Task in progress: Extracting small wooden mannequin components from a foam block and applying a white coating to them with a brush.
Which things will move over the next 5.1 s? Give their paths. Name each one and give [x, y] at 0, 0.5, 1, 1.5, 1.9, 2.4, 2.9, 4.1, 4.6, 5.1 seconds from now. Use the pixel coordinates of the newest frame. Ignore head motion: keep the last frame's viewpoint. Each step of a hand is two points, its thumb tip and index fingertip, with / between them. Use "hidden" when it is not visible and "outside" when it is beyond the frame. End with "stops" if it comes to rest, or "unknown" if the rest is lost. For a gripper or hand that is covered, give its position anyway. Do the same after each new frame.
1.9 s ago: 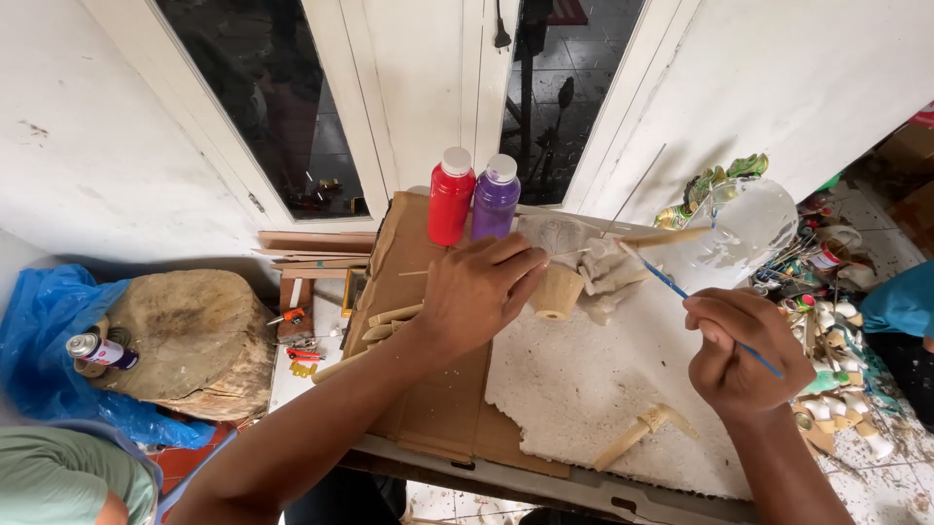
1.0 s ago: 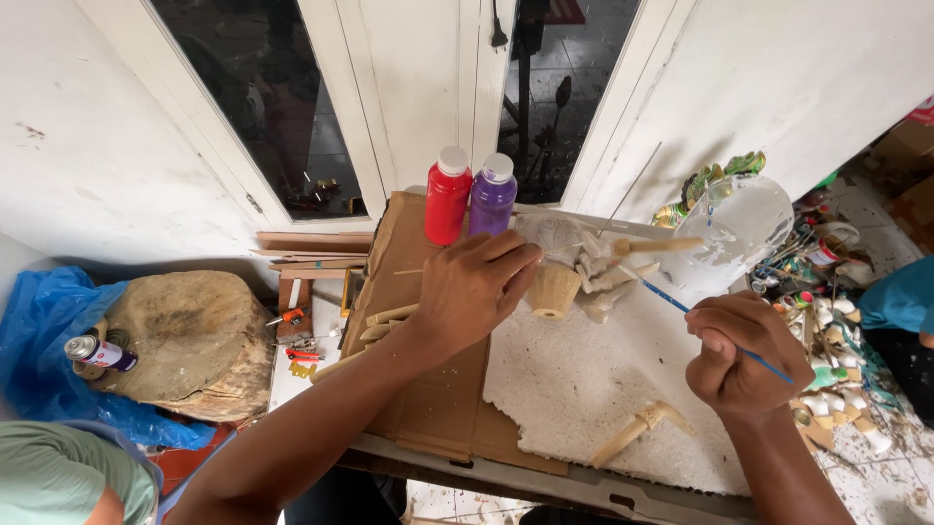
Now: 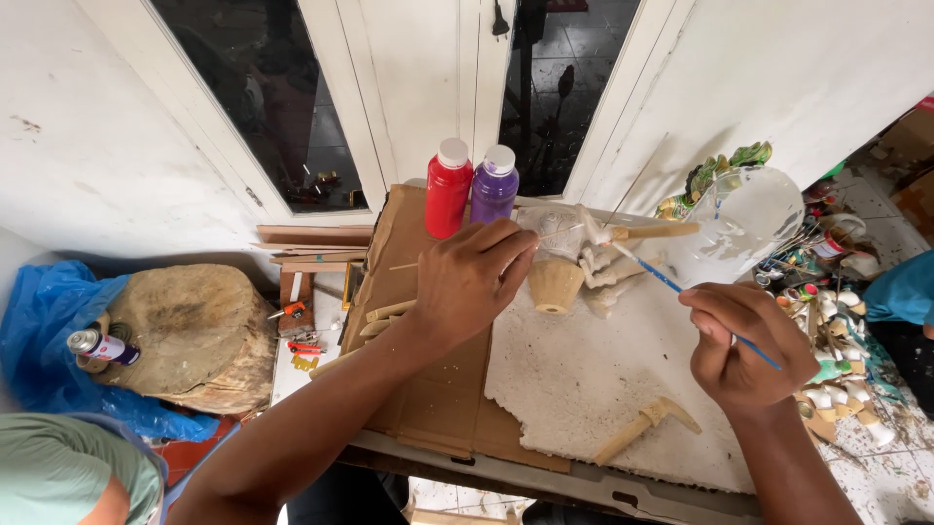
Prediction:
blue paintbrush: [695, 300] [694, 306] [701, 298] [681, 293] [688, 310] [695, 305] [694, 307] [783, 229] [787, 231] [732, 304]
left hand: [527, 239]/[528, 247] [526, 234]/[527, 243] [527, 235]/[528, 243] [530, 236]/[531, 240] [532, 235]/[534, 240] [532, 237]/[535, 234] [535, 238]/[535, 235] [525, 229]/[528, 224] stops
right hand: [708, 323]/[694, 296] [709, 329]/[699, 302] [713, 323]/[699, 295] [692, 316]/[682, 294] [702, 330]/[686, 306] [710, 336]/[694, 304] [702, 325]/[685, 303] [788, 217]/[795, 233] [787, 211]/[797, 223] [753, 337]/[735, 324]

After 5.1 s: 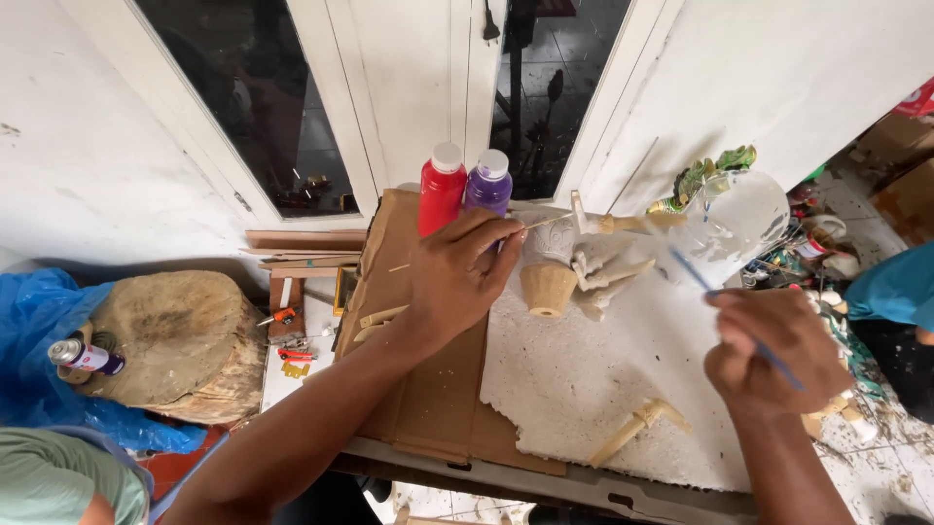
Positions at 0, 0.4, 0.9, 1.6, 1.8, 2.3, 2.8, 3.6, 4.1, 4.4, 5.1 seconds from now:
blue paintbrush: [721, 302] [682, 305] [666, 303] [669, 290] [678, 290] [676, 281] [670, 289] [691, 280] [697, 280] [692, 279] [704, 280]
left hand: [516, 231]/[516, 230] [515, 228]/[517, 229] [520, 231]/[519, 231] [522, 233]/[521, 236] [522, 230]/[521, 232] [522, 234]/[523, 236] [528, 238]/[528, 238] [531, 239]/[531, 242] stops
right hand: [743, 334]/[725, 321] [685, 331]/[685, 306] [662, 324]/[667, 304] [661, 316]/[666, 292] [673, 314]/[674, 295] [672, 301]/[674, 287] [664, 310]/[669, 293] [705, 302]/[689, 286] [711, 296]/[691, 288] [708, 295]/[687, 286] [721, 296]/[699, 284]

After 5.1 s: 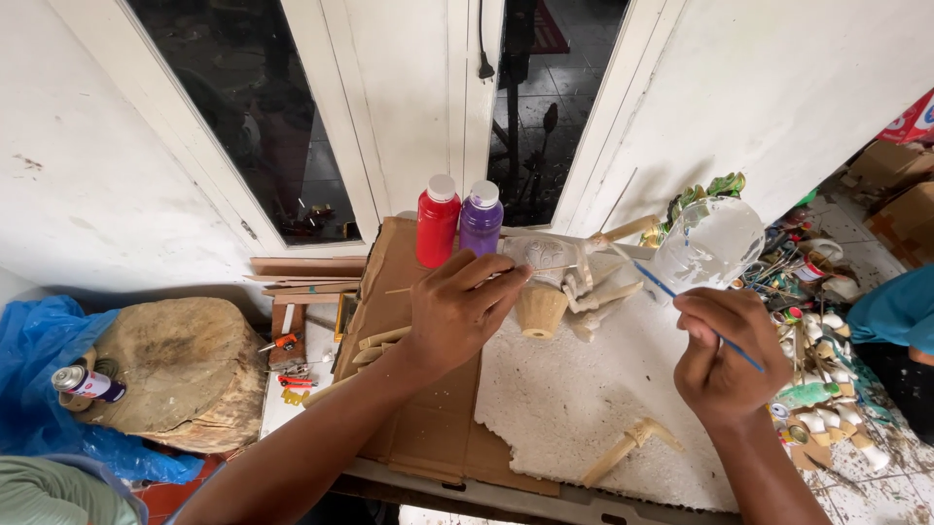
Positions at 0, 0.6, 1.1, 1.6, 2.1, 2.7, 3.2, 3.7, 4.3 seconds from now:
blue paintbrush: [686, 306] [687, 305] [657, 315] [653, 319] [663, 323] [661, 321] [678, 317] [658, 317] [655, 322]
left hand: [523, 273]/[524, 273] [517, 265]/[517, 263] [510, 262]/[510, 256] stops
right hand: [701, 322]/[682, 310] [702, 323]/[683, 311] [662, 330]/[654, 316] [663, 332]/[652, 322] [670, 337]/[662, 325] [674, 326]/[658, 323] [688, 338]/[673, 320] [667, 331]/[657, 318] [660, 337]/[653, 323]

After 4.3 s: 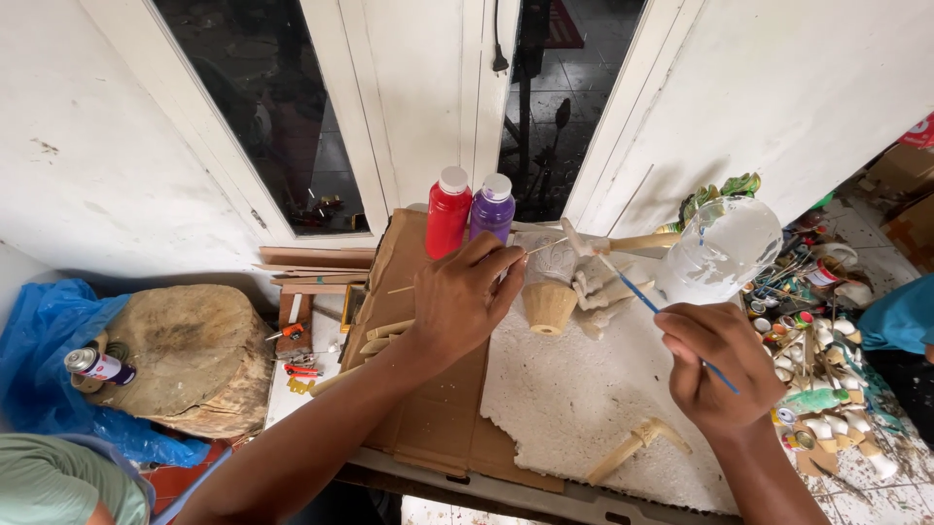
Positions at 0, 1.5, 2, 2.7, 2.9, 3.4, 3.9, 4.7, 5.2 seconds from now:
blue paintbrush: [667, 321] [667, 312] [678, 312] [672, 315] [685, 300] [807, 259] [762, 260] [666, 327] [673, 314]
wooden mannequin leg on a thin stick: [614, 245] [611, 231] stops
right hand: [672, 336]/[666, 322] [673, 328]/[662, 314] [686, 331]/[674, 315] [681, 338]/[670, 317] [699, 320]/[685, 304] [835, 257]/[814, 259] [777, 249]/[781, 257] [669, 354]/[669, 334] [672, 336]/[673, 322]

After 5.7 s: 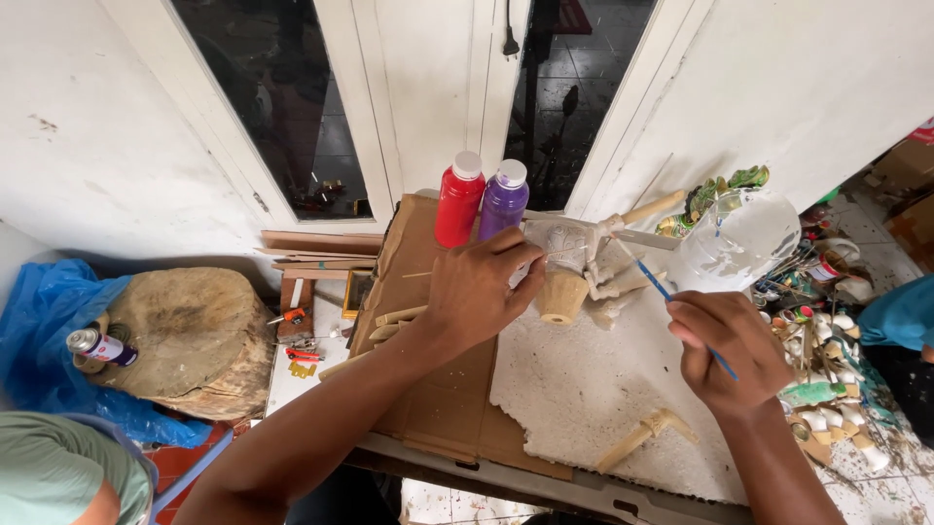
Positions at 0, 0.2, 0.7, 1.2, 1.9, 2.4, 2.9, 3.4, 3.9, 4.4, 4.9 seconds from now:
blue paintbrush: [674, 305] [683, 306] [693, 298] [689, 307] [709, 300] [698, 305] [713, 301] [700, 310] [697, 308] [690, 299] [738, 291]
wooden mannequin leg on a thin stick: [625, 219] [625, 219] [628, 222] [635, 232] [633, 231] [629, 247] [626, 249] [626, 250] [626, 248] [627, 250] [628, 242]
right hand: [673, 326]/[673, 314] [683, 330]/[683, 314] [701, 309]/[694, 306] [697, 324]/[690, 311] [722, 317]/[705, 303] [712, 321]/[694, 309] [726, 311]/[708, 308] [705, 323]/[700, 310] [702, 319]/[695, 308] [696, 314]/[689, 303] [753, 304]/[736, 297]

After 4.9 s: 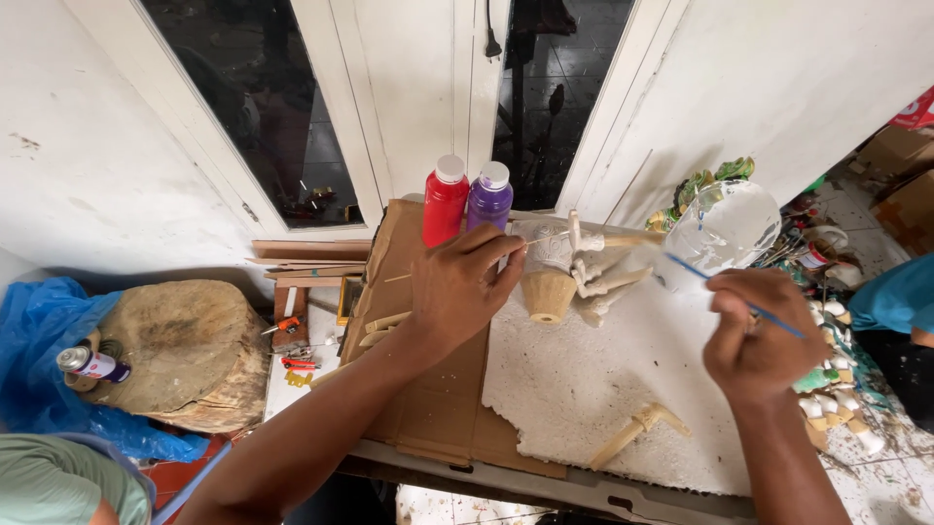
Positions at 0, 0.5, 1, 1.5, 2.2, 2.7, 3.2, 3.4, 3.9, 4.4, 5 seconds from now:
blue paintbrush: [718, 286] [768, 242] [807, 247] [686, 285] [690, 285] [673, 286] [710, 281] [730, 279] [690, 287] [705, 284] [747, 274]
wooden mannequin leg on a thin stick: [609, 241] [606, 232] [602, 222] stops
right hand: [732, 298]/[717, 291] [778, 233]/[783, 248] [818, 260]/[809, 246] [690, 296]/[687, 285] [694, 300]/[694, 290] [681, 299]/[676, 288] [720, 279]/[700, 277] [747, 288]/[733, 274] [702, 295]/[692, 288] [717, 291]/[703, 279] [768, 289]/[754, 274]

